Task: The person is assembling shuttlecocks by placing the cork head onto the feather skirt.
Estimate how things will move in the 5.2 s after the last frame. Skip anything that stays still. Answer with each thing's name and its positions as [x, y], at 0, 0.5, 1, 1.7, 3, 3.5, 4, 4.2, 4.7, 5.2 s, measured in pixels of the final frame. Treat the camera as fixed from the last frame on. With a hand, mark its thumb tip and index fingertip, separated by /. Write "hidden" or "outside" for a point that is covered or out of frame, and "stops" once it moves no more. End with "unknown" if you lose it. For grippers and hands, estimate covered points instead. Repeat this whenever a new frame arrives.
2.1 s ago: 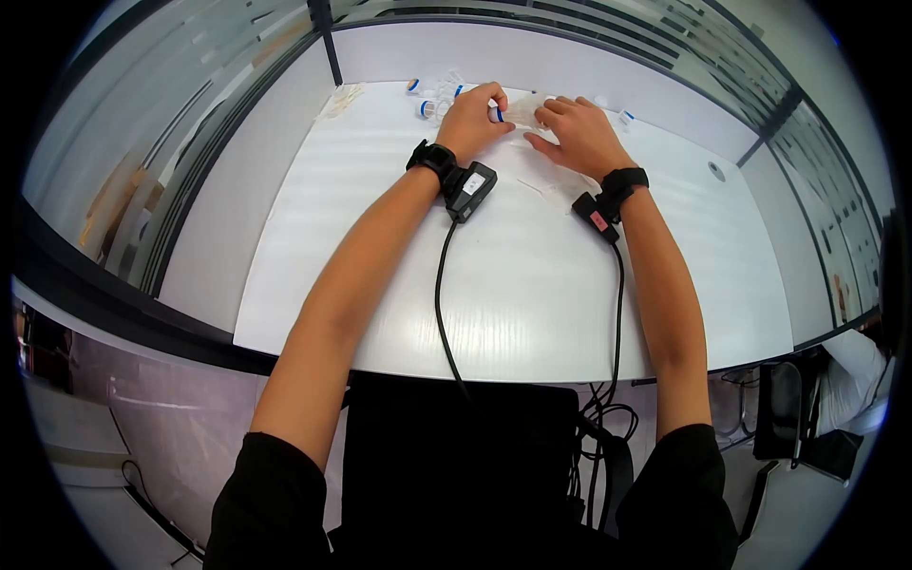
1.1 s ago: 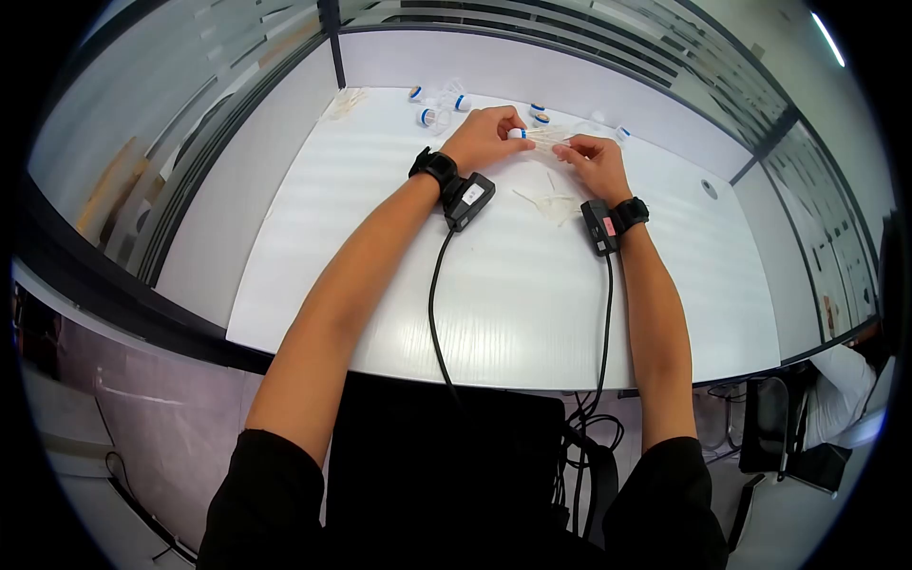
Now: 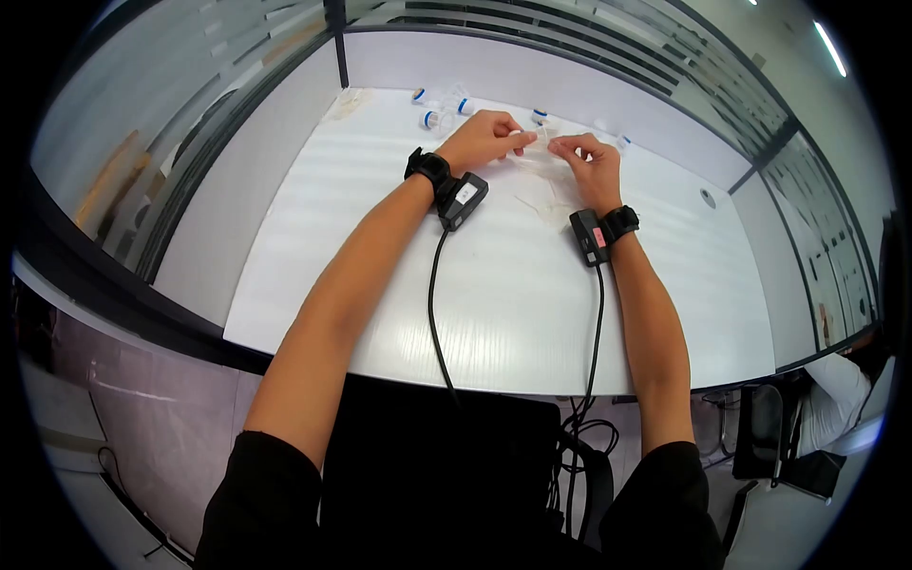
white shuttlecock with blue band: [534, 138] [530, 134] [533, 139] [530, 140] [530, 138] [514, 123] [524, 135] stops
left hand: [532, 136]/[521, 141] [527, 122]/[513, 141] [528, 124]/[515, 144] [527, 120]/[509, 150] [531, 120]/[524, 144] [513, 106]/[506, 136] [521, 112]/[513, 145] stops
right hand: [555, 146]/[557, 141] [559, 153]/[562, 140] [561, 150]/[561, 145] [547, 158]/[552, 139] [550, 155]/[554, 147] [563, 146]/[563, 145] [549, 164]/[552, 144] [537, 159]/[541, 152] [539, 152]/[540, 148] [551, 160]/[555, 153]

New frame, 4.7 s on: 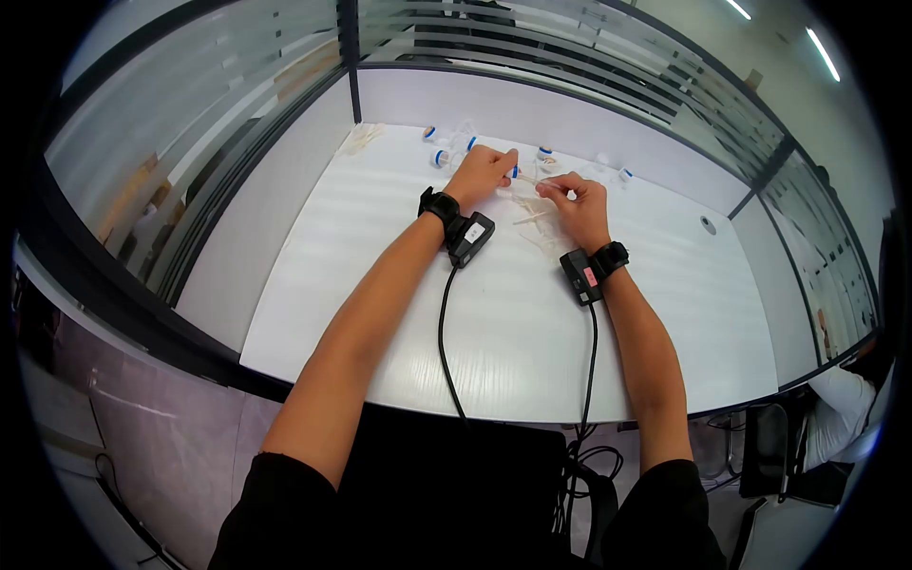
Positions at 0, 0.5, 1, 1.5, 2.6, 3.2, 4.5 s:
left hand: [519, 152]/[509, 178] [522, 153]/[516, 177] [517, 148]/[516, 166] [536, 173]/[530, 175] [514, 170]/[519, 142] [518, 165]/[525, 141] [465, 164]/[465, 155]
right hand: [542, 189]/[543, 184] [554, 196]/[557, 189] [562, 183]/[558, 197] [549, 187]/[552, 192] [582, 187]/[582, 175] [619, 187]/[628, 178] [516, 230]/[515, 203]

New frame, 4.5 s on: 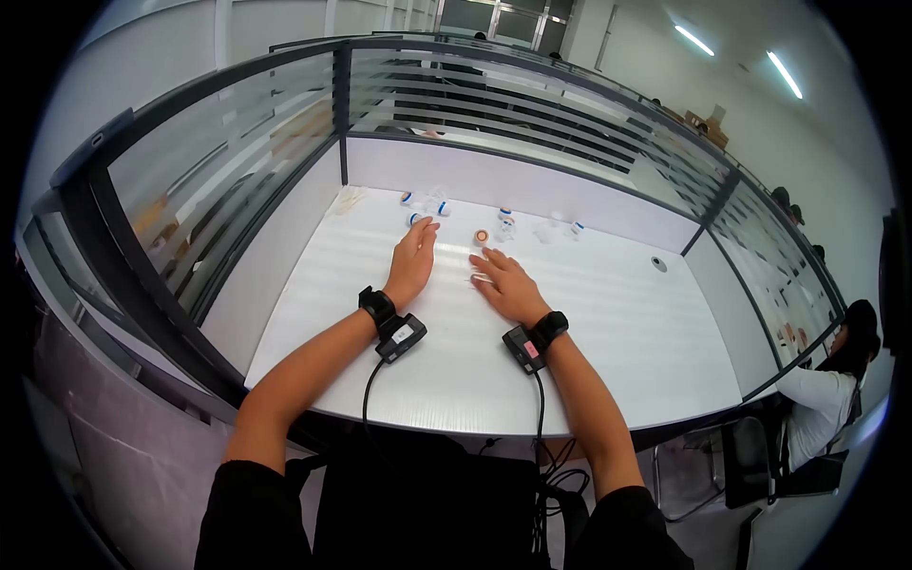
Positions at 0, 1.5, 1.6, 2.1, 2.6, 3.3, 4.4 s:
white shuttlecock with blue band: [415, 221] [423, 227] [428, 226] [424, 226] [445, 238] [467, 248] [459, 244]
left hand: [432, 227]/[433, 219] [425, 240]/[413, 238] [424, 245]/[412, 245] [429, 246]/[426, 219] [455, 253]/[441, 248] [468, 246]/[458, 239] [460, 236]/[463, 226]
right hand: [475, 282]/[474, 259] [523, 240]/[508, 244] [525, 242]/[513, 246] [511, 249]/[502, 259] [520, 239]/[512, 252] [501, 256]/[490, 253] [478, 264]/[479, 261]

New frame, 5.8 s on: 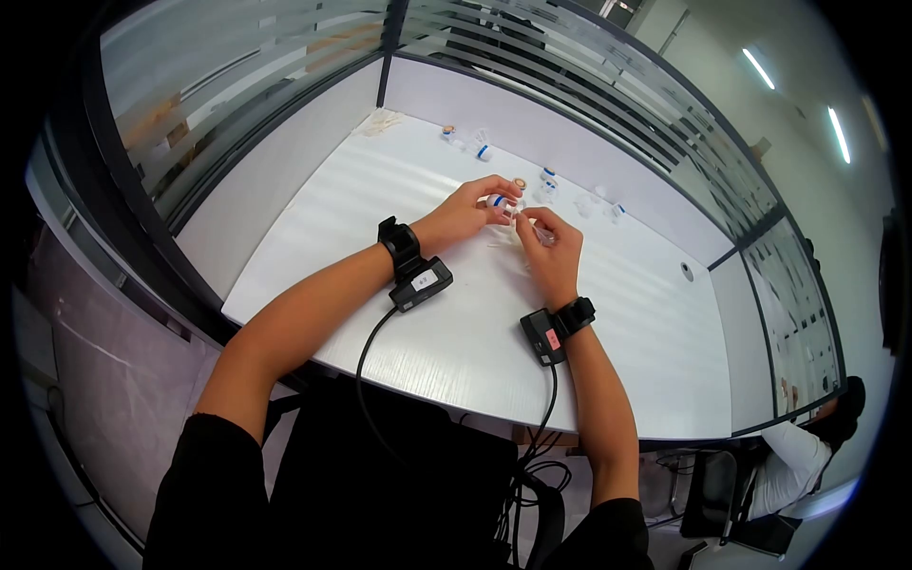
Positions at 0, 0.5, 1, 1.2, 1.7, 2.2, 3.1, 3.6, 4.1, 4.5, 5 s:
white shuttlecock with blue band: [503, 207] [503, 209] [503, 209] [503, 208] [502, 208] [502, 207] [503, 210] [490, 188] [498, 193] [503, 194] [509, 199]
left hand: [505, 218]/[521, 196] [503, 216]/[520, 203] [502, 213]/[518, 203] [501, 213]/[517, 203] [508, 218]/[518, 205] [511, 217]/[520, 204] [513, 221]/[520, 208] [501, 193]/[501, 181] [506, 201]/[509, 185] [498, 203]/[511, 186] [499, 204]/[517, 187]
right hand: [519, 219]/[523, 218] [520, 219]/[522, 218] [521, 218]/[524, 212] [522, 218]/[525, 210] [524, 217]/[526, 209] [526, 214]/[527, 213] [524, 212]/[523, 213] [535, 211]/[549, 195] [536, 211]/[541, 201] [534, 208]/[536, 202] [534, 207]/[532, 201]

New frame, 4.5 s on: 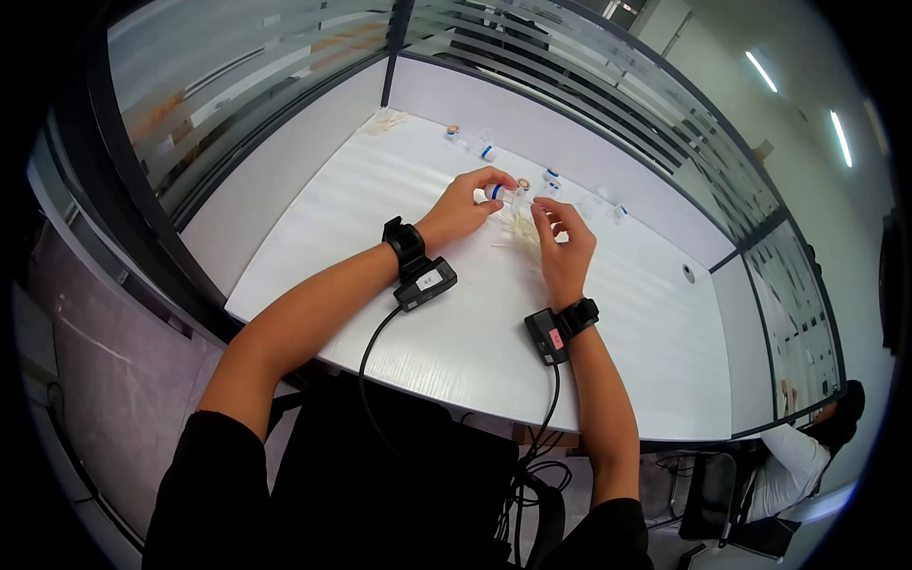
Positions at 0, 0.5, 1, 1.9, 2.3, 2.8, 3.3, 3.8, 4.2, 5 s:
left hand: [501, 204]/[513, 187] [502, 205]/[519, 188] [493, 205]/[517, 185] [496, 202]/[510, 177] [498, 195]/[512, 174] [500, 195]/[514, 174] [502, 197]/[518, 179] [503, 197]/[515, 177] [504, 194]/[514, 177] [488, 182]/[504, 171]
right hand: [536, 209]/[538, 203] [536, 208]/[535, 202] [533, 206]/[519, 230] [526, 206]/[517, 222] [525, 211]/[522, 232] [522, 213]/[521, 235] stops

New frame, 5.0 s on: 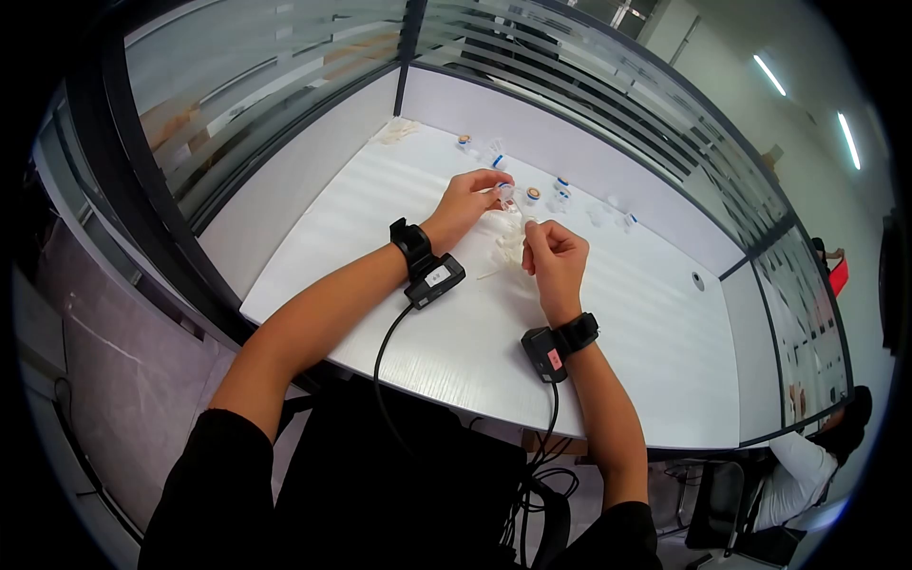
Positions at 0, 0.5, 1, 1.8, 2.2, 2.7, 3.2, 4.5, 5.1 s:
white shuttlecock with blue band: [507, 195] [511, 201] [509, 199] [519, 207] [522, 207] [519, 206] [518, 207] [511, 197] [526, 220]
left hand: [497, 191]/[513, 180] [501, 194]/[519, 187] [502, 192]/[517, 185] [506, 202]/[526, 191] [509, 201]/[530, 190] [506, 198]/[528, 191] [503, 200]/[523, 193] [512, 210]/[509, 194] [522, 233]/[530, 223]
right hand: [528, 223]/[526, 247] [524, 221]/[522, 245] [518, 225]/[517, 248] [522, 224]/[521, 246] [522, 224]/[521, 245] [522, 223]/[521, 244] [530, 218]/[523, 240] [532, 231]/[537, 228] [556, 216]/[561, 218]

